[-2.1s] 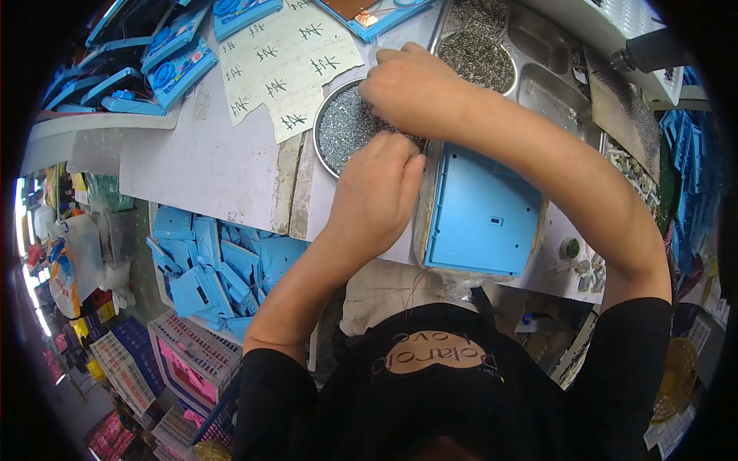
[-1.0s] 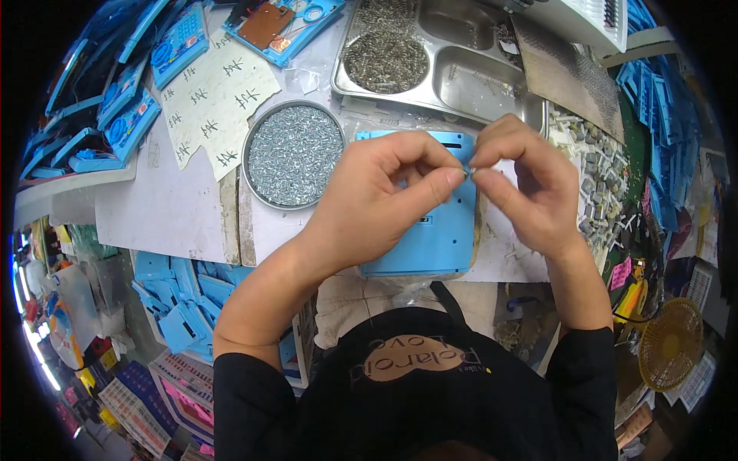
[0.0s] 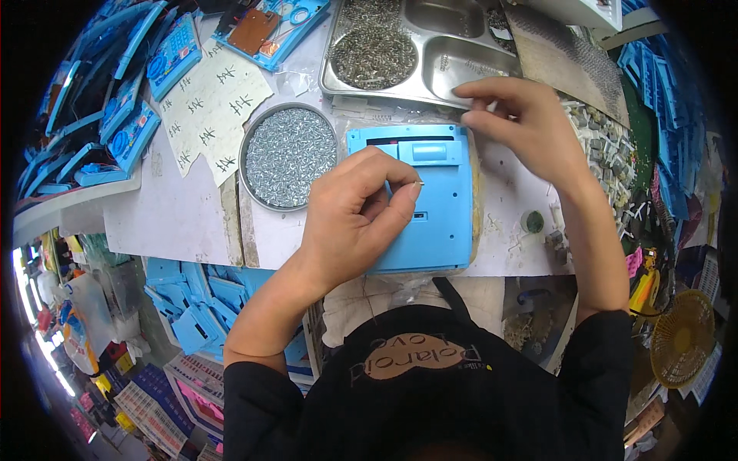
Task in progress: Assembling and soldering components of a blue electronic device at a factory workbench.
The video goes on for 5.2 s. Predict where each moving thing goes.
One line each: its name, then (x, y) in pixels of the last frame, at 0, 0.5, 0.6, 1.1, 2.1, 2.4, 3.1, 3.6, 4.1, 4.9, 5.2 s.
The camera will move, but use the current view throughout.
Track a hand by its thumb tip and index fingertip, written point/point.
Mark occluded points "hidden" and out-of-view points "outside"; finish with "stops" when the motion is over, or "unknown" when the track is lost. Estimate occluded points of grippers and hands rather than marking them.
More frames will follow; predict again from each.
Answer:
gray electric screwdriver: hidden hidden hidden hidden hidden hidden (617, 270) (617, 213) (621, 283) (588, 330) (590, 328)
left hand: (410, 192)/(410, 187) (426, 214)/(429, 205) (428, 232)/(437, 223) (426, 257)/(434, 245) (339, 193)/(341, 176) (287, 157)/(281, 152) (424, 238)/(427, 230) (257, 166)/(247, 172) (431, 244)/(437, 237) (417, 238)/(400, 237) (422, 236)/(402, 233)
right hand: (461, 132)/(455, 112) (465, 194)/(471, 183) (468, 201)/(472, 190) (484, 199)/(479, 188) (586, 92)/(584, 66) unknown

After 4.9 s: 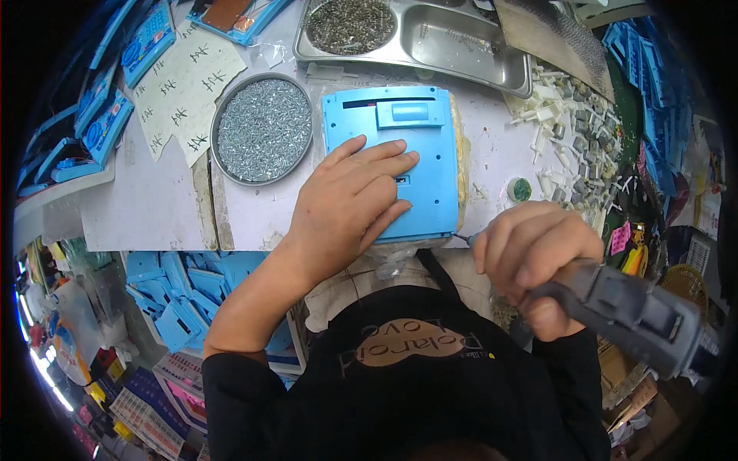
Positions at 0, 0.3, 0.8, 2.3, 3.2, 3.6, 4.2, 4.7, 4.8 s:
gray electric screwdriver: (594, 296) (592, 293) (616, 198) (526, 109) outside outside (282, 21) (278, 167) (283, 175)
left hand: (400, 208)/(382, 206) (405, 205)/(384, 201) (409, 209)/(395, 199) (390, 214)/(372, 200) (374, 199)/(352, 211) (370, 196)/(358, 198) (358, 186)/(357, 175) (343, 190)/(329, 175) (303, 167)/(290, 152)
right hand: (511, 322)/(526, 284) (516, 337)/(528, 300) (525, 248)/(538, 222) (624, 264)/(546, 154) (306, 20)/(315, 19) (271, 56)/(313, 54) (257, 88)/(285, 55) (279, 281)/(290, 172) (267, 256)/(290, 173)

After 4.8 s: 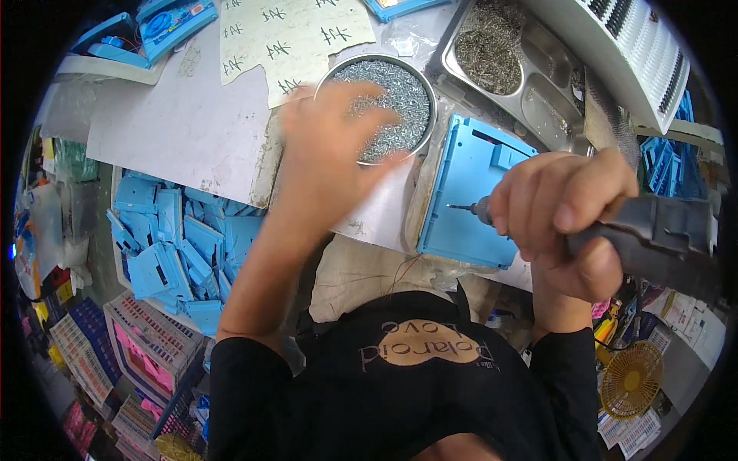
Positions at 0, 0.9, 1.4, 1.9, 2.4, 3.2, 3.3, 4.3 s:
blue toy device with closed back cover: (479, 191) (479, 191) (479, 191) (479, 191) (479, 191) (481, 194) (481, 192) (262, 157)
gray electric screwdriver: (617, 230) (623, 269) (617, 304) (602, 304) (579, 307) (631, 257) (632, 250) (653, 263)
left hand: (405, 164)/(401, 145) (420, 224)/(419, 216) (428, 247)/(437, 236) (431, 254)/(435, 244) (433, 280)/(457, 208) (472, 241)/(500, 212) (472, 240)/(499, 212) (215, 166)/(175, 151)
right hand: (601, 265)/(565, 209) (607, 341)/(589, 278) (606, 393)/(599, 332) (575, 384)/(568, 325) (510, 349)/(507, 297) (630, 251)/(626, 219) (629, 241)/(625, 213) (677, 292)/(679, 269)

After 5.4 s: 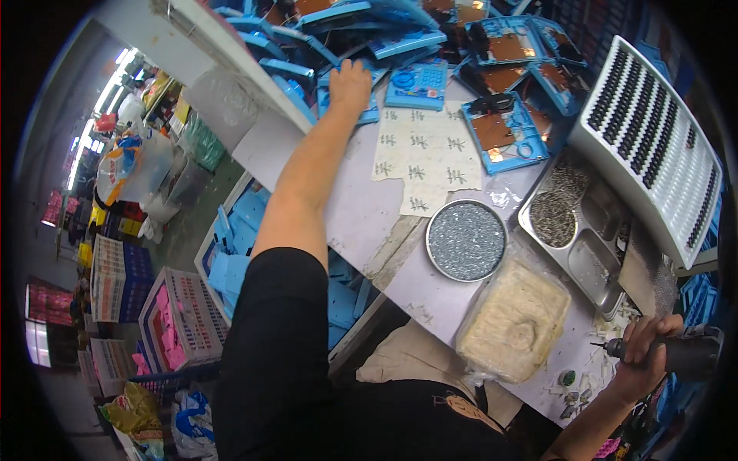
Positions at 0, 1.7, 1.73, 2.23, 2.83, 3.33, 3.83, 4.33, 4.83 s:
gray electric screwdriver: (671, 352) (636, 256) stops
blue toy casing with keypad: (347, 99) (359, 174) stops
left hand: (362, 89)/(363, 77) (465, 359)/(477, 347) (470, 361)/(481, 349) (489, 387)/(508, 378) (435, 378)/(432, 375) (455, 371)/(447, 381) (434, 377)/(438, 369) (447, 352)/(457, 347) (448, 351)/(461, 344)
right hand: (661, 350)/(662, 322) (557, 324)/(562, 309) (554, 324)/(561, 309) (502, 416)/(493, 398) (461, 364)/(476, 354) (468, 359)/(472, 346) (458, 359)/(473, 350) (600, 325)/(609, 317) (691, 148)/(694, 141)

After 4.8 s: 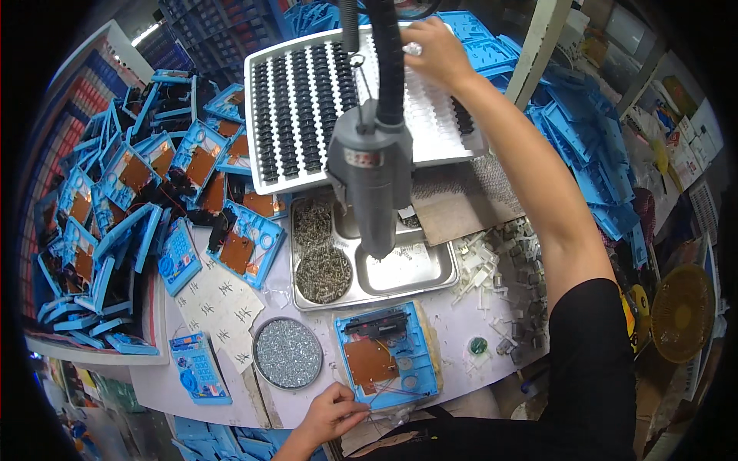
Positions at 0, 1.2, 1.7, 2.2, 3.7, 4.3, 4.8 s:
white plastic plunger piece: hidden hidden hidden hidden (461, 396) (433, 367) (413, 366)
left hand: (368, 418)/(368, 408) (370, 409)/(368, 402) (370, 411)/(369, 403) (363, 366)/(360, 359) (417, 374)/(417, 362) (388, 365)/(386, 361) (386, 363)/(381, 360)
right hand: (402, 51)/(400, 41) (423, 377)/(412, 373) (424, 383)/(414, 374) (482, 291)/(482, 282) (470, 408)/(459, 385) (449, 374)/(445, 358) (428, 371)/(422, 357)

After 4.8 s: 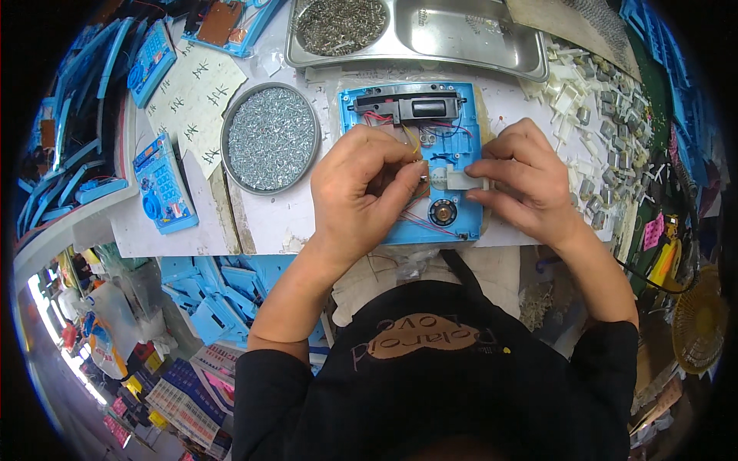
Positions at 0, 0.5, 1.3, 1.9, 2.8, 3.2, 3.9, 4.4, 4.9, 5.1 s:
gray plastic button piece: hidden hidden (576, 174) (623, 161) (558, 181) (549, 181) (487, 216) (479, 220) (468, 238) (464, 238)
left hand: (417, 167)/(411, 158) (403, 167)/(398, 163) (541, 169)/(527, 156) (579, 44)/(556, 36) (605, 34)/(601, 21) (484, 232)/(490, 220) (473, 244)/(466, 217) (453, 236)/(455, 222) (448, 244)/(449, 225) (444, 240)/(449, 226)
right hand: (474, 196)/(475, 170) (494, 176)/(497, 148) (566, 184)/(589, 160) (609, 173)/(624, 136) (564, 198)/(560, 164) (556, 191)/(548, 159) (490, 244)/(467, 194) (480, 237)/(482, 180) (482, 255)/(477, 237) (482, 255)/(477, 238)

